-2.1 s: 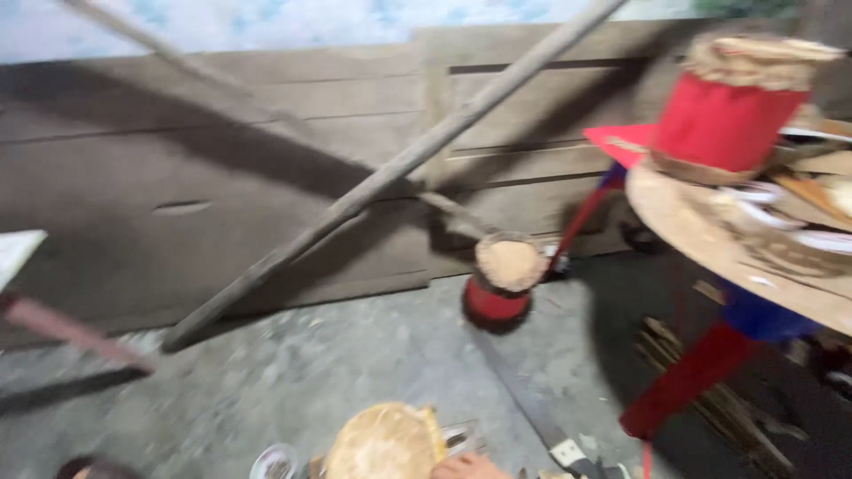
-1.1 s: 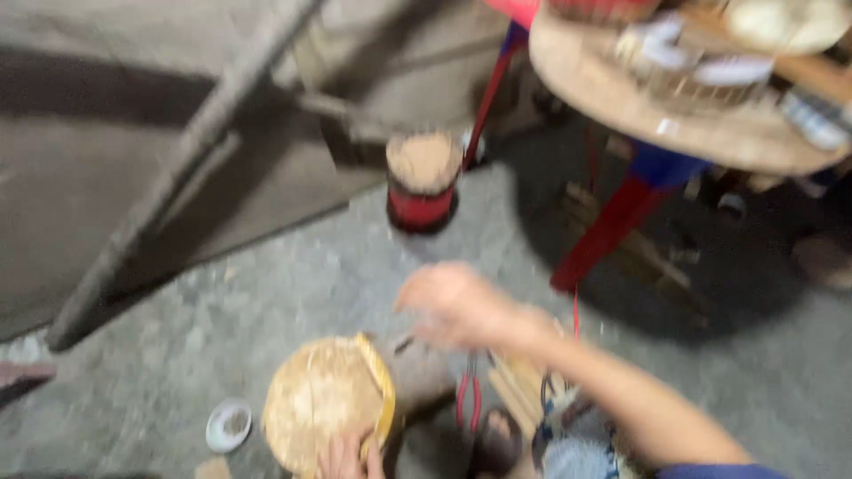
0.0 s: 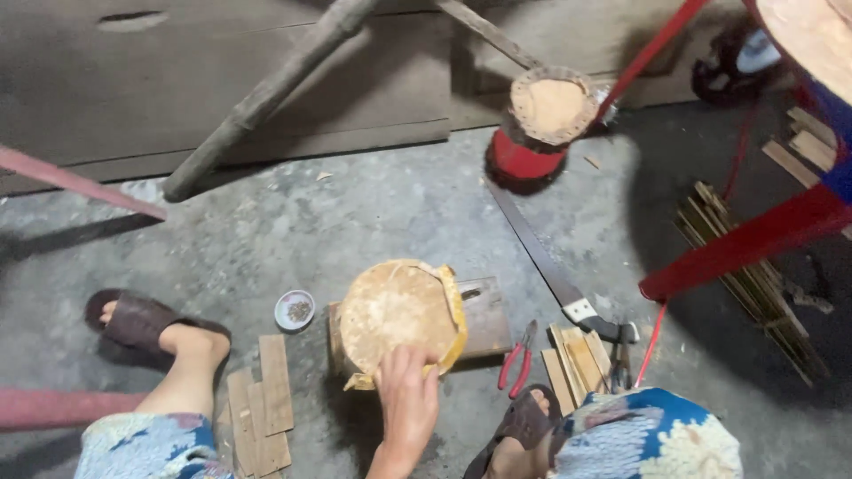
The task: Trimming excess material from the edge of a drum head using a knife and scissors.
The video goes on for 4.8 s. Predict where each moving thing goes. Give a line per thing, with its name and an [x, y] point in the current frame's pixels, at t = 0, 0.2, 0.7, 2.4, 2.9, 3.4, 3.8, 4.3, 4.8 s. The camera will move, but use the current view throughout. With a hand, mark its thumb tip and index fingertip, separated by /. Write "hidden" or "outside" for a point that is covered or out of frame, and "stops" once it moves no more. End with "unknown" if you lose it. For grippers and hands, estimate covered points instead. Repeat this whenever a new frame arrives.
black-handled scissors: [620, 369] [700, 340] [586, 314] hidden hidden [493, 357] [504, 379] [565, 365] [547, 345]
long yellow hide strip: [455, 343] [459, 333] [520, 317] [468, 309] [476, 312] [471, 316] [395, 294] [383, 302] [372, 277]
left hand: [436, 371]/[437, 365] [430, 368]/[433, 363] [514, 337]/[492, 335] [434, 317]/[451, 319] [443, 318]/[455, 322] [437, 323]/[447, 329] [374, 289]/[407, 281] [375, 293]/[378, 288] [420, 290]/[406, 294]
right hand: [680, 389]/[694, 377] [736, 379]/[746, 364] [532, 367]/[564, 341] unknown

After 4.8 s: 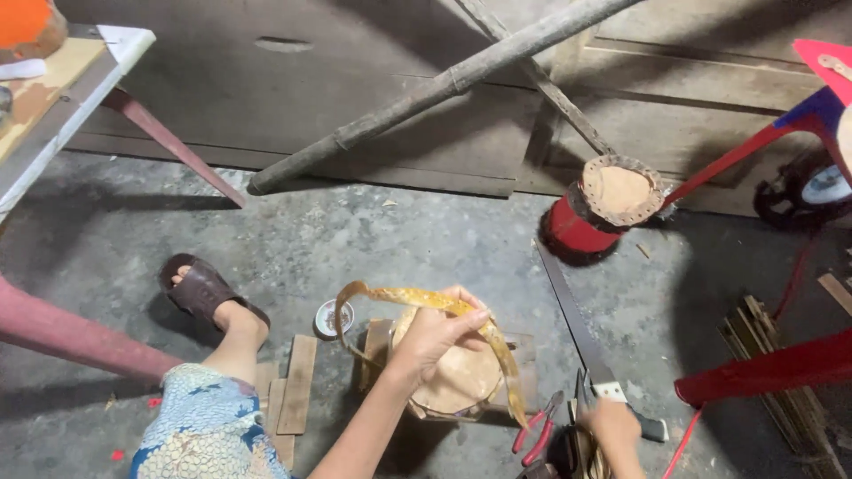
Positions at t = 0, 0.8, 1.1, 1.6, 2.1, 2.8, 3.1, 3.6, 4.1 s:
long yellow hide strip: [423, 298] [497, 334] [502, 333] [496, 339] [557, 256] [466, 372] [472, 380] [464, 391] [464, 391]
left hand: [490, 314]/[477, 315] [503, 326]/[505, 349] [512, 328]/[500, 325] [510, 337]/[500, 344] [464, 270]/[454, 241] [408, 353]/[421, 362] [407, 357]/[413, 359] [388, 352]/[389, 349] [391, 352]/[387, 342]
right hand: [579, 407]/[599, 413] [513, 349]/[514, 358] [515, 348]/[514, 353] [510, 352]/[507, 350] [540, 344]/[546, 346] [470, 378]/[470, 401] [452, 390]/[477, 417] [438, 400]/[455, 433] [433, 402]/[455, 435]

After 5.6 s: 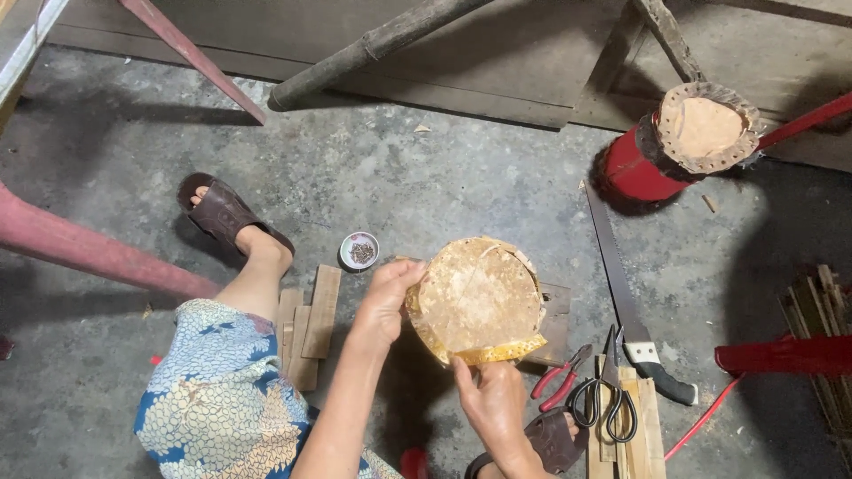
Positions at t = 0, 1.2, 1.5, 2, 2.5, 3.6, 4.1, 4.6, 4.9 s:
long yellow hide strip: [493, 354] [495, 353] [496, 355] [494, 358] [495, 356] [528, 338] [545, 320] [543, 312] [546, 309]
left hand: [428, 265]/[423, 277] [421, 257]/[430, 256] [423, 292]/[407, 262] [425, 293]/[424, 289] [447, 326]/[429, 293] [473, 347]/[426, 293] stops
right hand: [453, 357]/[479, 399] [458, 356]/[475, 394] [459, 356]/[472, 385] [455, 361]/[475, 393] [457, 363]/[473, 393] [550, 327]/[549, 324] [557, 311]/[550, 291] [544, 307]/[536, 303] [543, 309]/[552, 289]

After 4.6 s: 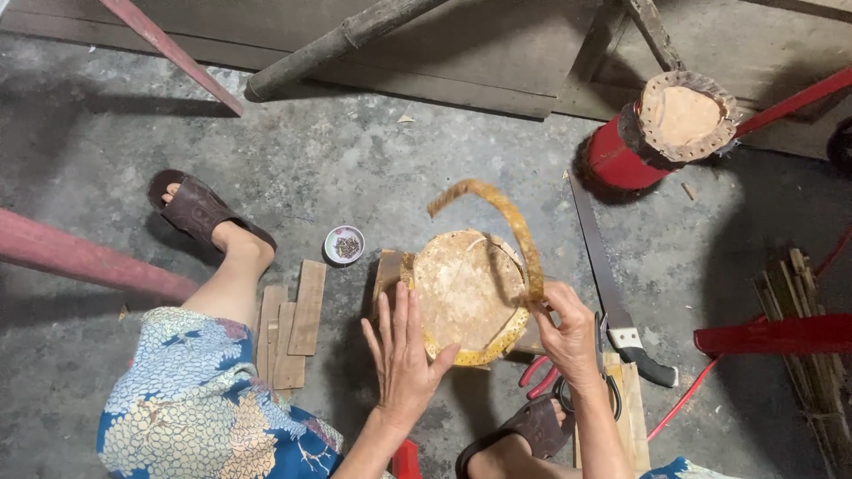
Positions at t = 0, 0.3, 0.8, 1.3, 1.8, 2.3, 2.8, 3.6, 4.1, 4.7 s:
long yellow hide strip: [530, 306] [533, 303] [532, 302] [531, 305] [513, 321] [520, 328] [516, 322] [510, 305] [547, 291] [539, 289]
left hand: [459, 346]/[412, 292] [459, 344]/[414, 291] [458, 342]/[419, 290] [456, 341]/[422, 290] [457, 346]/[483, 343] [481, 361]/[482, 357] [485, 359]/[487, 337] [480, 353]/[480, 354] [476, 353]/[499, 323] [481, 353]/[502, 339]
right hand: [531, 301]/[523, 297] [529, 303]/[539, 282] [483, 341]/[526, 304] [489, 349]/[527, 303] [504, 341]/[554, 305] [499, 344]/[506, 352] [490, 340]/[500, 354] [536, 295]/[535, 290] [553, 274]/[554, 259] [541, 273]/[541, 263]

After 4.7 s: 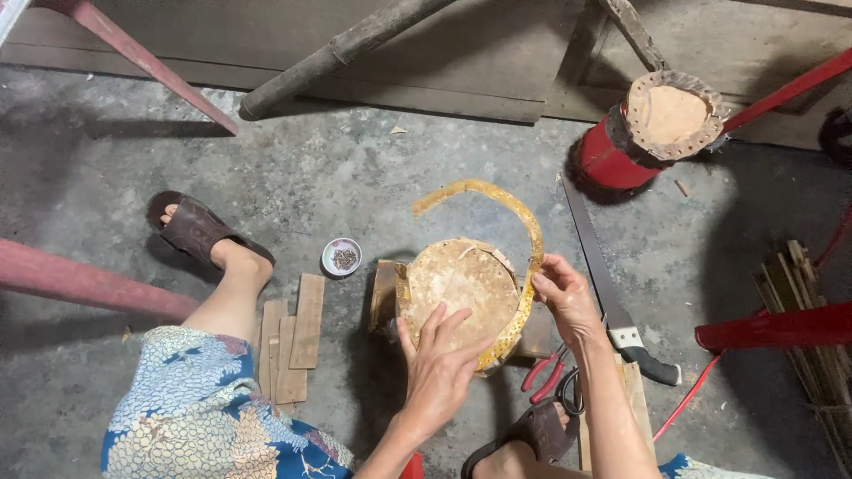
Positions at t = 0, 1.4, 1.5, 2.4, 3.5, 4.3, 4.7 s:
long yellow hide strip: [530, 293] [521, 303] [521, 304] [515, 292] [509, 283] stops
left hand: [475, 358]/[495, 343] [479, 362]/[497, 346] [477, 362]/[498, 344] [477, 360]/[496, 346] [465, 359]/[432, 298] [454, 354]/[399, 287] [456, 358]/[403, 284]
right hand: [531, 276]/[532, 266] [518, 281]/[511, 260] [517, 281]/[511, 258] [517, 289]/[511, 259] [469, 365]/[510, 263] stops

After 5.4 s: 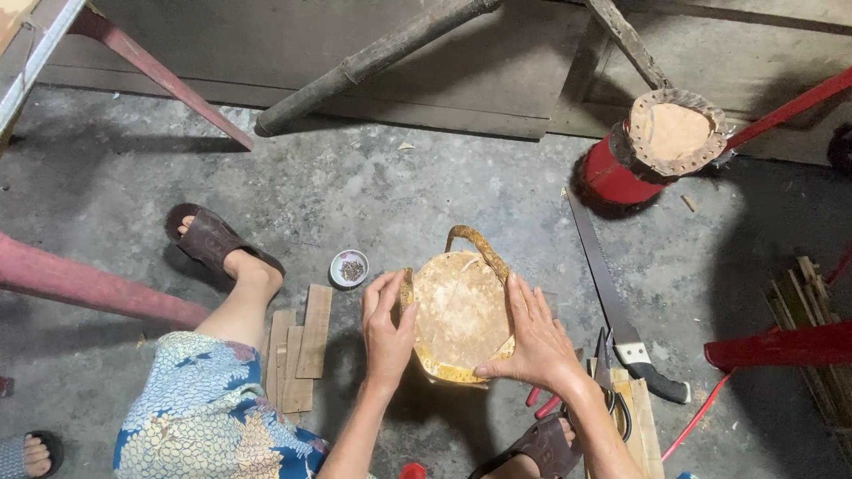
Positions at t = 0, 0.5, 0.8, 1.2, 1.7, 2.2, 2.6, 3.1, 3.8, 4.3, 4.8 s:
left hand: [413, 305]/[403, 270] [416, 303]/[399, 265] [417, 304]/[405, 268] [417, 302]/[395, 264] [414, 302]/[405, 277] [390, 271]/[377, 253] [478, 230]/[471, 244] [452, 241]/[446, 256] [460, 254]/[453, 256] [480, 265]/[482, 261] [494, 272]/[494, 268]

